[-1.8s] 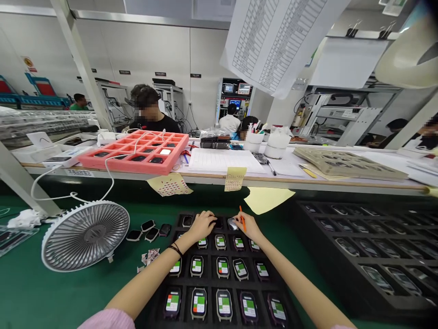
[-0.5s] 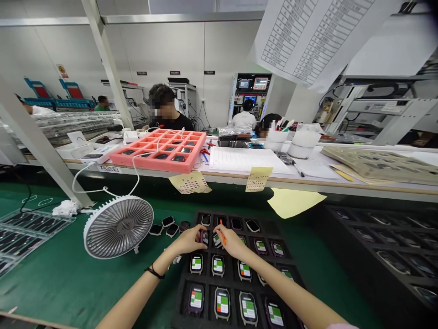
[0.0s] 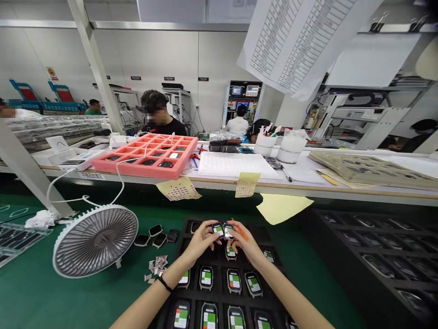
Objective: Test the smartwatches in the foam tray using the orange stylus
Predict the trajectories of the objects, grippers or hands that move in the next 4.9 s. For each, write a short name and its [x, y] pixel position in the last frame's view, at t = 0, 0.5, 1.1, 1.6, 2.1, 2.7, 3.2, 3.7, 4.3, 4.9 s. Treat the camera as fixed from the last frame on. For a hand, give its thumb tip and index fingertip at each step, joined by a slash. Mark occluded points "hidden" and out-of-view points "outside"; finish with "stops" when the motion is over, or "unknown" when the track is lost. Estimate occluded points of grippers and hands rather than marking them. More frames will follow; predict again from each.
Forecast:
orange stylus: [235, 239] [240, 230] [238, 230] [238, 231] [241, 231] [238, 230] stops
purple smartwatch: [218, 229] [217, 237] [216, 236] [216, 236] [215, 231] [215, 232] [214, 233] [214, 232] [214, 241] [215, 235]
silver smartwatch: [229, 231] [230, 235] [227, 235] [228, 235] [229, 234] [227, 233] [226, 234] [226, 235] [231, 240] [228, 236]
left hand: [220, 234]/[217, 223] [218, 231]/[218, 230] [218, 232]/[218, 230] [218, 232]/[218, 230] [218, 235]/[216, 222] [220, 235]/[216, 226] [215, 231]/[215, 226] [218, 234]/[215, 225] [217, 230]/[217, 235] [219, 234]/[217, 229]
right hand: [230, 229]/[228, 224] [231, 228]/[228, 228] [229, 234]/[226, 227] [228, 234]/[227, 228] [232, 230]/[229, 227] [228, 234]/[226, 226] [227, 235]/[226, 227] [226, 238]/[226, 227] [230, 231]/[229, 233] [225, 239]/[226, 230]

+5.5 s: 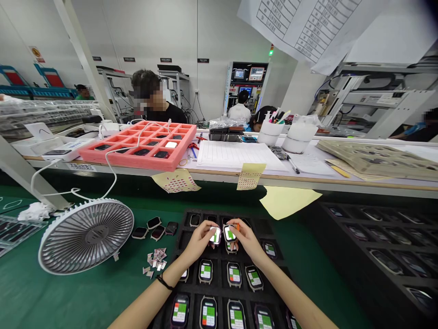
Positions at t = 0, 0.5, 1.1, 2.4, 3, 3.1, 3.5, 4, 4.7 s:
purple smartwatch: [215, 236] [214, 234] [214, 232] [213, 226] [214, 230] [213, 229] [214, 226] [212, 231] [213, 231]
left hand: [218, 228]/[218, 228] [216, 227]/[217, 226] [217, 228]/[217, 225] [218, 230]/[216, 219] [220, 232]/[217, 224] [221, 233]/[217, 222] [214, 226]/[215, 216] [217, 227]/[217, 223] [214, 225]/[216, 221]

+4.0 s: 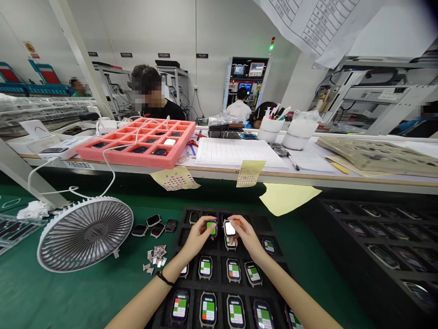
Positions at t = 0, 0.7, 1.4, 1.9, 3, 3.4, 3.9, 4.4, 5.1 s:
orange stylus: [238, 221] [237, 221] [237, 221] [240, 222] [233, 224] [234, 223] [232, 225] [232, 226] [229, 235]
purple smartwatch: [211, 228] [212, 228] [212, 228] [212, 229] [214, 228] [212, 228] [218, 236] [217, 238] [219, 242]
silver smartwatch: [230, 228] [229, 227] [229, 226] [234, 230] [225, 229] [223, 227] [224, 231] [222, 233] [225, 238]
left hand: [216, 224]/[216, 220] [213, 222]/[215, 219] [214, 223]/[216, 220] [214, 223]/[216, 220] [220, 237]/[218, 219] [218, 235]/[217, 215] [222, 243]/[225, 226] [221, 244]/[224, 227] [226, 249]/[227, 229]
right hand: [230, 221]/[229, 221] [227, 226]/[228, 220] [225, 231]/[228, 219] [232, 220]/[232, 223] [227, 224]/[223, 221] [223, 232]/[222, 220] [224, 228]/[220, 224] [221, 236]/[217, 223] [224, 243]/[220, 233]

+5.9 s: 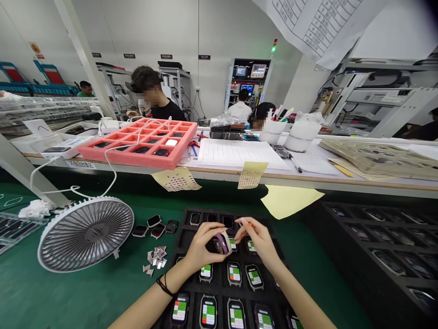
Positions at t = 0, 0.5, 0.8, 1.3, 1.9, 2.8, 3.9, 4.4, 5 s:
orange stylus: [237, 232] [241, 229] [260, 237] [260, 238] [260, 239] [258, 237] [262, 239] [241, 236] [272, 229]
purple smartwatch: [220, 243] [221, 244] [219, 244] [220, 244] [220, 243] [218, 241] [221, 242] [217, 237] [204, 239]
silver smartwatch: [227, 241] [227, 242] [226, 242] [227, 242] [227, 241] [225, 239] [228, 240] [225, 234] [263, 226]
left hand: [226, 252]/[228, 231] [227, 252]/[228, 231] [227, 253]/[228, 232] [228, 254]/[228, 231] [227, 254]/[228, 231] [227, 251]/[226, 232] [226, 251]/[228, 231] [225, 245]/[225, 227] [194, 245]/[199, 227]
right hand: [240, 222]/[233, 224] [230, 228]/[231, 244] [254, 229]/[243, 241] [254, 231]/[242, 246] [252, 232]/[241, 247] [250, 232]/[239, 246] [250, 230]/[242, 243] [229, 230]/[236, 239] [263, 219]/[273, 228]

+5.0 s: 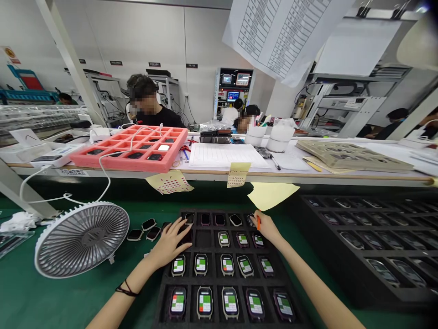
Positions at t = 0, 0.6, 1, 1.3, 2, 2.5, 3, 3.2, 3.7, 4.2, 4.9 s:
orange stylus: [259, 222] [243, 233] [246, 230] [240, 229] [226, 219] stops
purple smartwatch: [198, 236] [187, 239] [187, 239] [187, 239] hidden hidden hidden hidden hidden hidden hidden
silver smartwatch: [224, 239] [225, 239] [226, 239] [226, 238] [204, 225] stops
purple smartwatch: [242, 239] [240, 240] [238, 239] [237, 238] [220, 224] stops
left hand: [189, 243]/[193, 226] [228, 239]/[224, 236] [225, 231]/[226, 235] [225, 228]/[226, 229] [206, 219]/[208, 217] [209, 223]/[209, 218] [206, 222]/[209, 219] [205, 221]/[209, 219] [207, 223]/[208, 217] stops
right hand: [251, 214]/[260, 221] [239, 232]/[239, 237] [239, 228]/[241, 234] [234, 228]/[235, 232] [220, 219]/[220, 217] [220, 226]/[220, 220] [220, 226]/[220, 220] [220, 226]/[220, 221] [221, 224]/[220, 220] [218, 231]/[219, 221] [219, 228]/[220, 221]

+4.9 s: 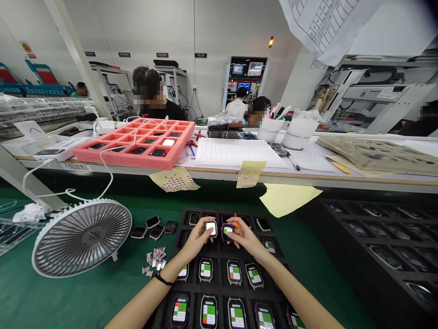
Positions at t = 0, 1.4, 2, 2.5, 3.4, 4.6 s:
left hand: [214, 227]/[215, 220] [216, 228]/[218, 224] [217, 230]/[220, 226] [217, 231]/[220, 227] [218, 232]/[221, 229] [217, 229]/[217, 221]
right hand: [226, 232]/[228, 223] [227, 230]/[227, 226] [226, 231]/[226, 227] [226, 232]/[225, 228] [226, 230]/[226, 232] [225, 235]/[227, 225]

